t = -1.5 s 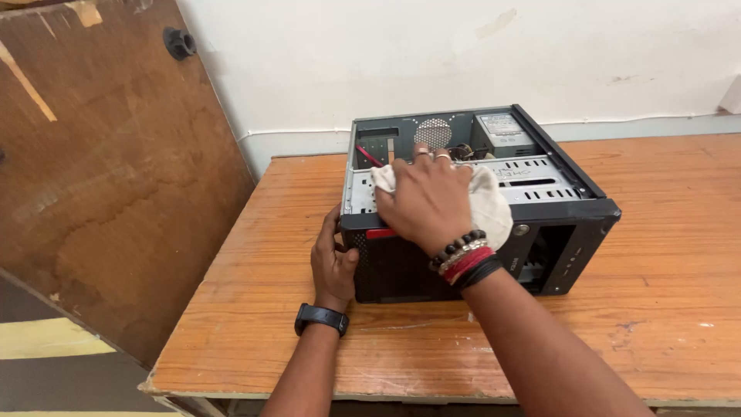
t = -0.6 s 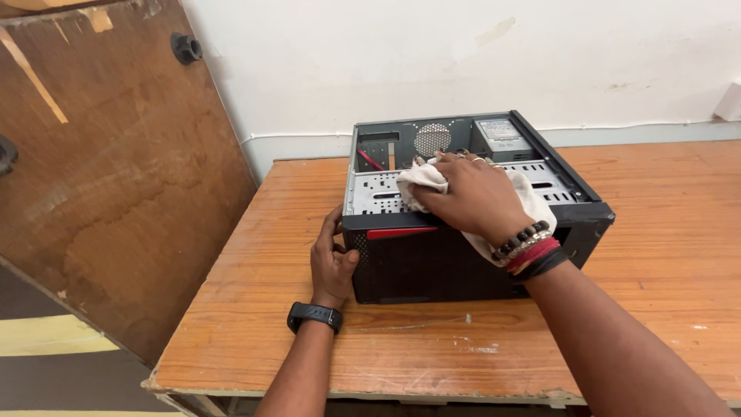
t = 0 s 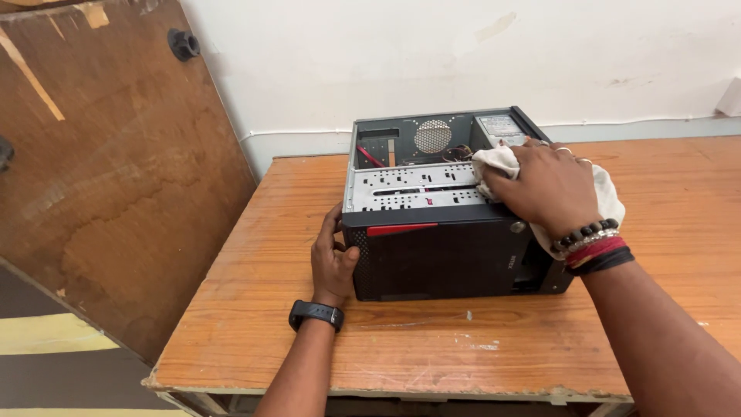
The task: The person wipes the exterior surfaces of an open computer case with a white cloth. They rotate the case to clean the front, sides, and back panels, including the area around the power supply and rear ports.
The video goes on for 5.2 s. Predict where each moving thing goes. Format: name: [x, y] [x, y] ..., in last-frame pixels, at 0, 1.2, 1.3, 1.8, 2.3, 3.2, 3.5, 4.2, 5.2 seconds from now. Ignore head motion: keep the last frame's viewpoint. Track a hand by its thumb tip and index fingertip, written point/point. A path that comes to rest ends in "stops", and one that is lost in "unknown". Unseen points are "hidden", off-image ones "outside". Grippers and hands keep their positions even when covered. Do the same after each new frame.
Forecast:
white cloth: [505, 168] [458, 183] [455, 184] [443, 198] [522, 182] [441, 212] [418, 196] [522, 192] [533, 212]
right hand: [483, 170]/[507, 159] [396, 201]/[421, 156] [401, 206]/[420, 169] [411, 216]/[443, 183] [492, 177]/[528, 185] [331, 217]/[365, 202] [377, 210]/[408, 193] [495, 193]/[525, 170] [494, 225]/[525, 201]

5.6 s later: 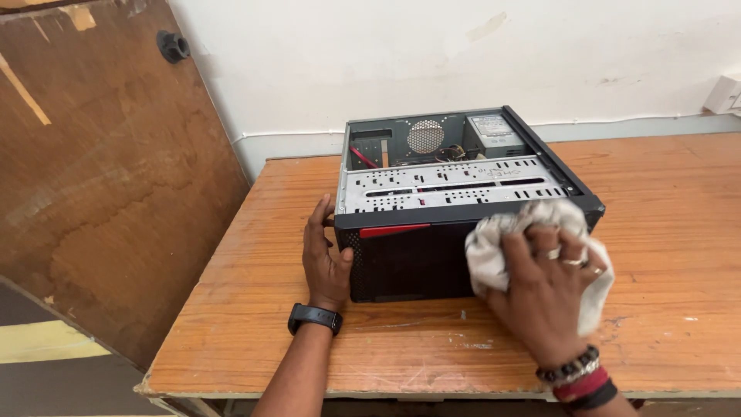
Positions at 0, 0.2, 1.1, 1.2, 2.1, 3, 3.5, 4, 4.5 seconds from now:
white cloth: [530, 241] [544, 295] [501, 274] [492, 262] [480, 306] [448, 308] [416, 270] [400, 285] [424, 313]
left hand: [352, 247]/[325, 195] [349, 247]/[329, 195] [349, 246]/[335, 201] [348, 246]/[333, 200] [349, 249]/[336, 200] [350, 248]/[335, 199] [352, 246]/[335, 200] [331, 241]/[335, 201] [343, 249]/[334, 201]
right hand: [480, 283]/[503, 239] [486, 312]/[484, 273] [488, 308]/[473, 265] [488, 298]/[472, 251] [453, 328]/[435, 286] [424, 328]/[398, 289] [403, 296]/[383, 258] [380, 303]/[358, 273] [404, 339]/[382, 293]

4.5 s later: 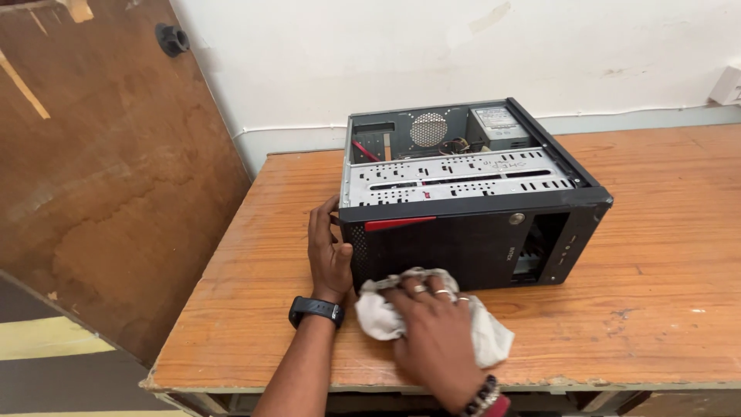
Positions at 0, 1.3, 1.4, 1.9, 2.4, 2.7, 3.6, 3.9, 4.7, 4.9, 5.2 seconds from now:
white cloth: [428, 307] [584, 222] [582, 225] [567, 272] [567, 279] [579, 266] [569, 270] [570, 271] [592, 266] [607, 176] [542, 179]
right hand: [408, 334]/[386, 288] [567, 253]/[581, 195] [573, 261]/[580, 205] [557, 326]/[553, 257] [552, 327]/[544, 274] [574, 318]/[579, 244] [562, 322]/[575, 247] [564, 324]/[577, 248] [589, 299]/[607, 245] [601, 218]/[622, 155] [483, 175]/[485, 159]

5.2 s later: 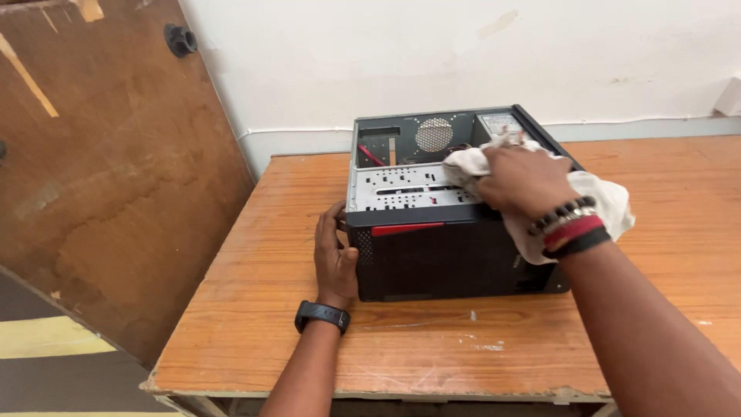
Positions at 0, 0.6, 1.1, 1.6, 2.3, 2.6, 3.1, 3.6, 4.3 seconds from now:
white cloth: [550, 185] [456, 181] [560, 176] [558, 180] [550, 184] [522, 186] [451, 194] [498, 186] [560, 153]
right hand: [491, 180]/[492, 164] [386, 183]/[381, 159] [501, 168]/[499, 152] [502, 188]/[499, 149] [498, 193]/[487, 154] [462, 199]/[447, 151] [388, 214]/[369, 170] [438, 201]/[420, 159] [558, 135]/[543, 113]

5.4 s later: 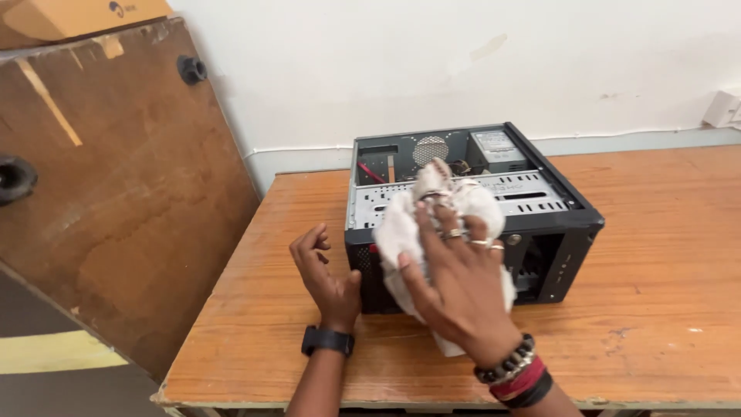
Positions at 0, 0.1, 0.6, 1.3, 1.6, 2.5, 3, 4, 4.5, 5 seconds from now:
white cloth: [428, 232] [411, 235] [433, 261] [439, 246] [437, 222] [447, 219] [398, 250] [392, 241] [387, 207] [384, 185]
left hand: [360, 266]/[322, 225] [392, 291]/[340, 238] [453, 266]/[435, 214] [422, 188]/[412, 174] [422, 187]/[410, 192] [421, 200]/[418, 175] [376, 222]/[368, 187] [376, 191]/[372, 188] [377, 171]/[361, 173] [372, 156]/[361, 155]
right hand: [410, 261]/[431, 213] [406, 266]/[417, 209] [564, 210]/[564, 194] [562, 216]/[561, 205] [562, 216]/[562, 206] [568, 217]/[567, 207] [571, 214]/[569, 210] [571, 215]/[567, 209] [566, 217]/[563, 211] [564, 221]/[561, 211]

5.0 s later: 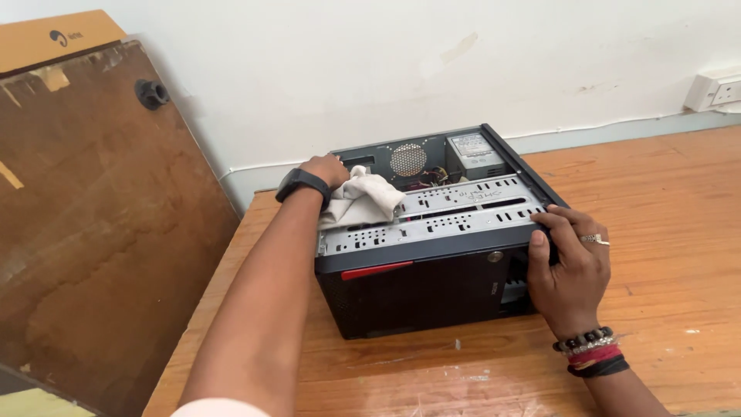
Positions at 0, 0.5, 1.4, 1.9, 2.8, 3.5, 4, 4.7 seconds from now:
white cloth: [361, 199] [361, 203] [335, 243] [289, 308] [295, 315] [325, 271] [330, 260] [362, 346]
open black computer case: [447, 229] [447, 229] [447, 229] [447, 229] [455, 234] [475, 243] [471, 240] [453, 225]
left hand: [346, 170]/[336, 169] [340, 173]/[338, 171] [318, 237]/[329, 227] [299, 288]/[304, 267] [294, 301]/[292, 277] [299, 234]/[290, 211] [318, 219]/[324, 221] [327, 303]/[331, 271]
right hand: [538, 229]/[535, 218] [538, 230]/[536, 219] [541, 232]/[537, 215] [448, 250]/[456, 226] [320, 285]/[341, 271] [391, 374]/[458, 301] [404, 388]/[511, 304] [537, 313]/[554, 270]

